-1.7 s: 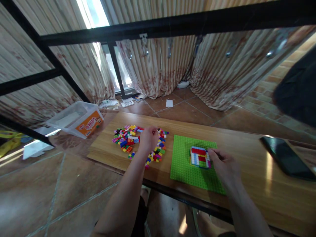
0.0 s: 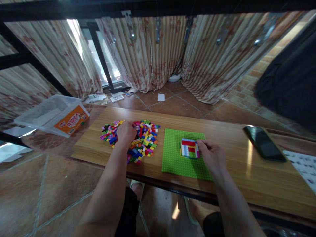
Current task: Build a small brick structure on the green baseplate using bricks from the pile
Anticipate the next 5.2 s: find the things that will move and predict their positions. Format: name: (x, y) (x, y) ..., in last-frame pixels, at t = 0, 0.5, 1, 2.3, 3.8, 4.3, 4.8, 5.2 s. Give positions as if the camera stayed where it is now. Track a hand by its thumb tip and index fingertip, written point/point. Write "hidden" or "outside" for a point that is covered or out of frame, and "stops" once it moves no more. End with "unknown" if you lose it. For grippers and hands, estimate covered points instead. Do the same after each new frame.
long light blue brick: hidden (153, 128) (189, 145) stops
left hand: (133, 128)/(135, 127) (155, 122)/(154, 127) (190, 146)/(190, 144) (184, 143)/(183, 143) (185, 142)/(182, 143) (183, 141)/(182, 144) (127, 131)/(131, 128) (122, 135)/(125, 134)
right hand: (198, 141)/(195, 144) (199, 140)/(195, 143) (195, 144)/(193, 138) (193, 145)/(191, 145) (193, 142)/(193, 143) (194, 143)/(193, 144) stops

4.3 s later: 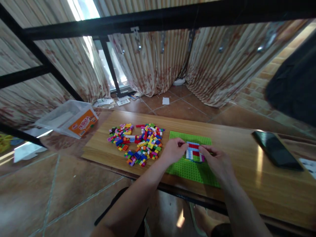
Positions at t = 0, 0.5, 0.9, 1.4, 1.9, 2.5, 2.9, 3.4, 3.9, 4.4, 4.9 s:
long white brick: (129, 137) (131, 137) (131, 137) (158, 134) (194, 148) stops
left hand: (187, 145)/(187, 147) (132, 134)/(136, 131) (128, 138)/(131, 136) (157, 137)/(159, 139) (192, 150)/(190, 153) (186, 147)/(186, 151) (187, 147)/(187, 150) (188, 146)/(187, 149) (188, 145)/(187, 148) stops

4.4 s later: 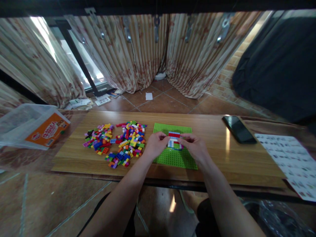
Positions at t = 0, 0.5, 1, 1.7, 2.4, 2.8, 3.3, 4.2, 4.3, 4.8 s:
small dark blue brick: hidden hidden hidden hidden hidden hidden hidden (164, 136) (170, 137) (186, 135)
left hand: (169, 138)/(169, 141) (169, 138)/(169, 140) (167, 136)/(168, 140) (170, 144)/(171, 145) (158, 136)/(161, 138) (112, 132)/(111, 133) (102, 144)/(98, 146) (163, 141)/(165, 125) (168, 142)/(171, 126) (167, 138)/(170, 127)
right hand: (177, 138)/(179, 137) (177, 138)/(178, 137) (181, 136)/(181, 137) (180, 138)/(181, 137) (179, 139)/(180, 137) (179, 139)/(180, 137) (178, 139)/(179, 137) (174, 139)/(172, 136) (173, 139)/(173, 135) (187, 136)/(186, 132)

